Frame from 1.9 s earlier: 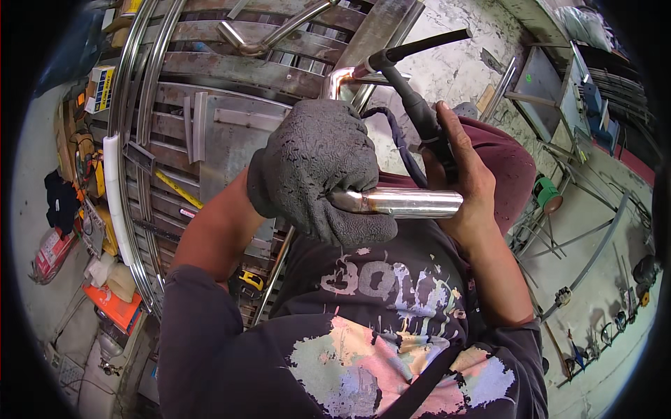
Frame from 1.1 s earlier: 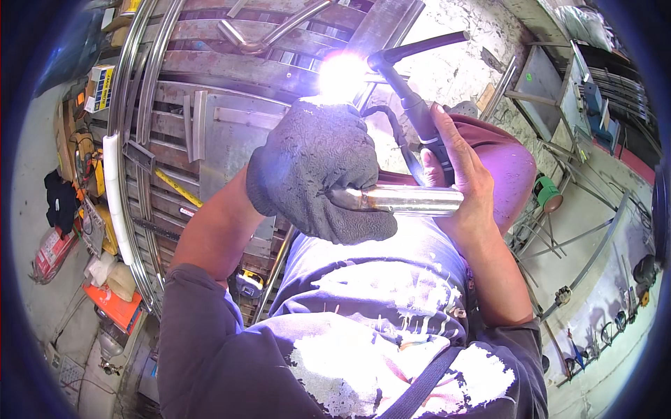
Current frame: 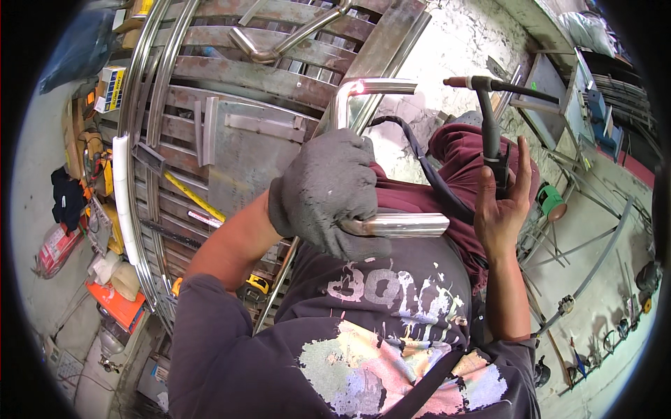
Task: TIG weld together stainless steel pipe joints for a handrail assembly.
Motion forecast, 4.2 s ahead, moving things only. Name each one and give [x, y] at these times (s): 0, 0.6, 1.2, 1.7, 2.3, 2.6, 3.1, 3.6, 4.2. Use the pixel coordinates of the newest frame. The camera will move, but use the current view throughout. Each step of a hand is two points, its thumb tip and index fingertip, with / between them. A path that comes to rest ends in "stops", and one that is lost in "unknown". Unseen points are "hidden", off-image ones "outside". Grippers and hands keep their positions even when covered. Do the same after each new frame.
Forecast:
U-shaped stainless steel pipe handle: [342, 117] [321, 75] [276, 174] [271, 156] [308, 160] [346, 163] [354, 142] [355, 165] [358, 169]
black TIG torch with pink nozzle: [491, 136] [519, 144] [516, 139] [522, 93] outside outside [317, 43] [323, 51] [279, 70]
left hand: [372, 240]/[344, 212] [325, 106]/[328, 104] [280, 149]/[264, 141] [322, 168]/[315, 171] [346, 172]/[340, 166] [369, 160]/[372, 161] [354, 139]/[351, 142] [345, 169]/[353, 176] [347, 174]/[350, 176]
right hand: [488, 167]/[522, 138] [514, 164]/[529, 148] [509, 154]/[523, 141] [518, 117]/[537, 97] outside outside [362, 11]/[291, 17] [355, 31]/[308, 37] [301, 29]/[237, 53]

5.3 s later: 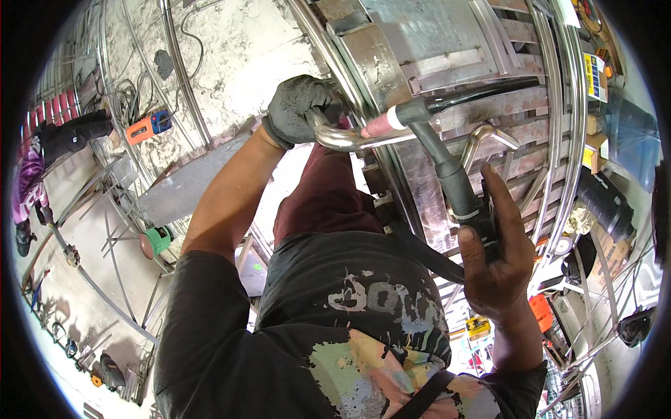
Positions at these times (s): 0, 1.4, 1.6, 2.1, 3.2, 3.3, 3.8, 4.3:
left hand: [340, 120]/[336, 106] [340, 120]/[342, 103] [336, 117]/[344, 103] [341, 124]/[344, 105] [343, 130]/[337, 105] [341, 136]/[334, 110] [348, 148]/[336, 129] [329, 134]/[333, 119]
right hand: [470, 228]/[492, 168] [463, 223]/[480, 169] [465, 229]/[480, 170] [462, 230]/[478, 172] [462, 229]/[488, 174] [465, 231]/[494, 177] [463, 232]/[487, 178] [459, 232]/[479, 180]

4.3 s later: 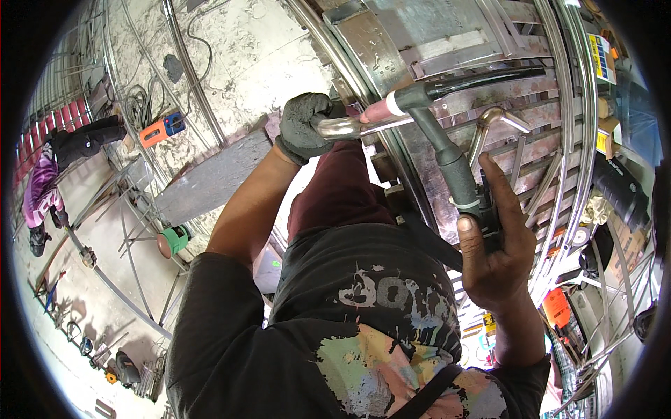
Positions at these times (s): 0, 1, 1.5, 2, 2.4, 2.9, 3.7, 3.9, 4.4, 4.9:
left hand: [338, 126]/[342, 111] [351, 136]/[343, 116] [348, 131]/[336, 118] [346, 131]/[335, 120] [348, 130]/[335, 123] [343, 126]/[335, 124] [344, 125]/[343, 124] [343, 125]/[342, 124] [346, 125]/[345, 118] [345, 120]/[352, 112]
right hand: [469, 218]/[488, 162] [466, 215]/[485, 159] [462, 219]/[479, 163] [455, 220]/[470, 161] [458, 220]/[477, 162] [455, 218]/[472, 162] stops

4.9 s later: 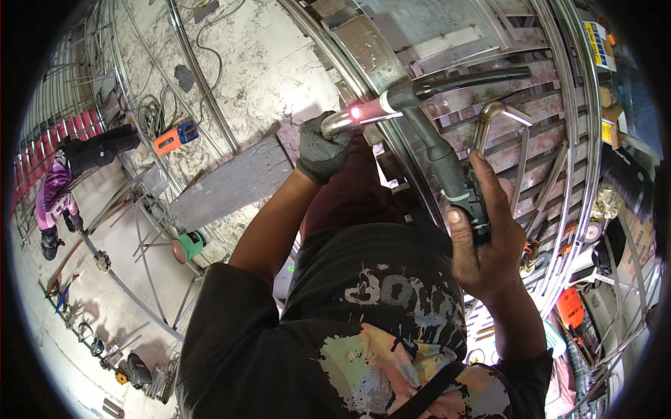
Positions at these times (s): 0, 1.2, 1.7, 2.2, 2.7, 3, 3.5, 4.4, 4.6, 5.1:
left hand: [352, 124]/[358, 115] [351, 129]/[355, 113] [353, 125]/[357, 109] [351, 127]/[356, 115] [351, 127]/[354, 129] [351, 125]/[355, 126] [350, 132]/[352, 123] [352, 132]/[352, 131] [352, 134]/[354, 131] [354, 139]/[354, 133]
right hand: [458, 211]/[476, 157] [454, 210]/[472, 157] [455, 208]/[474, 156] [453, 208]/[472, 156] [452, 206]/[471, 153] [449, 208]/[466, 157] stops

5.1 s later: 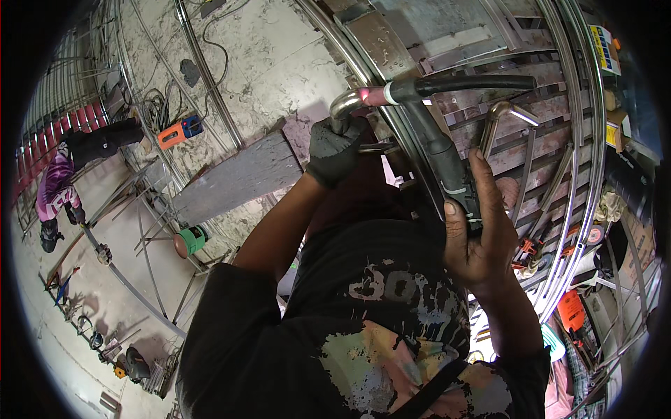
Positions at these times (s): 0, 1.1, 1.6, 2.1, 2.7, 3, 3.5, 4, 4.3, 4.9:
U-shaped stainless steel pipe handle: [338, 116] [341, 117] [287, 142] [282, 214] [268, 325] [272, 321] [272, 320] [209, 297] [231, 342] [260, 176]
black TIG torch with pink nozzle: [445, 154] [503, 155] [529, 198] [517, 226] [494, 243] [497, 229] [499, 229] [504, 224] [508, 228] [504, 224]
left hand: [362, 134]/[362, 129] [360, 132]/[358, 136] [308, 176]/[315, 185] [326, 288]/[333, 279] [299, 385]/[268, 375] [289, 366]/[259, 386] [275, 364]/[248, 394] [203, 375]/[258, 329] [199, 391]/[275, 406] [223, 169]/[275, 146]
right hand: [453, 203]/[477, 153] [497, 197]/[544, 165] [512, 224]/[544, 203] [493, 252]/[524, 232] [471, 261]/[506, 237] [470, 249]/[504, 227] [474, 249]/[504, 226] [476, 243]/[506, 223] [480, 247]/[511, 225] [467, 238]/[509, 228]

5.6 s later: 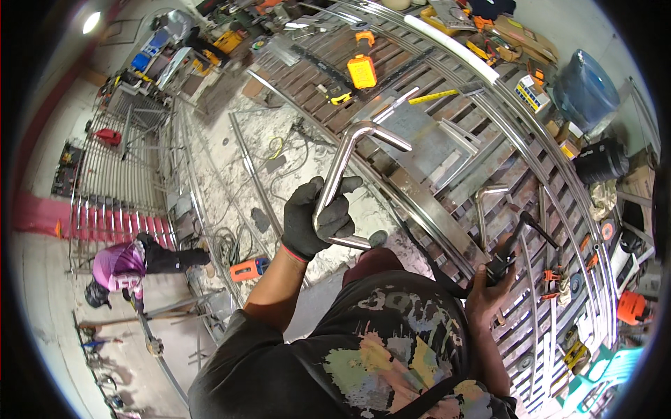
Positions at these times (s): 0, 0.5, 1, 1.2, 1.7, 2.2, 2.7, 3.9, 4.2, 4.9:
U-shaped stainless steel pipe handle: [331, 183] [410, 168] [462, 154] [465, 174] [429, 171] [426, 166] [428, 167] [428, 167] [428, 167] [425, 172]
black TIG torch with pink nozzle: [505, 249] [500, 273] [501, 328] [488, 328] [437, 311] [366, 349] [331, 345] [334, 345] [334, 356] [344, 356]
left hand: [315, 184]/[360, 181] [403, 180]/[413, 184] [446, 150]/[463, 169] [451, 171]/[449, 174] [420, 173]/[433, 169] [438, 145]/[448, 131] [438, 137]/[435, 127] [451, 251]/[462, 238] [456, 238]/[478, 225] [437, 138]/[431, 127]
right hand: [484, 267]/[508, 255] [469, 282]/[498, 280] [470, 324]/[495, 333] [461, 327]/[486, 334] [410, 298]/[433, 324] [352, 327]/[359, 350] [330, 324]/[328, 343] [333, 326]/[332, 340] [329, 340]/[327, 350] [337, 342]/[337, 348]

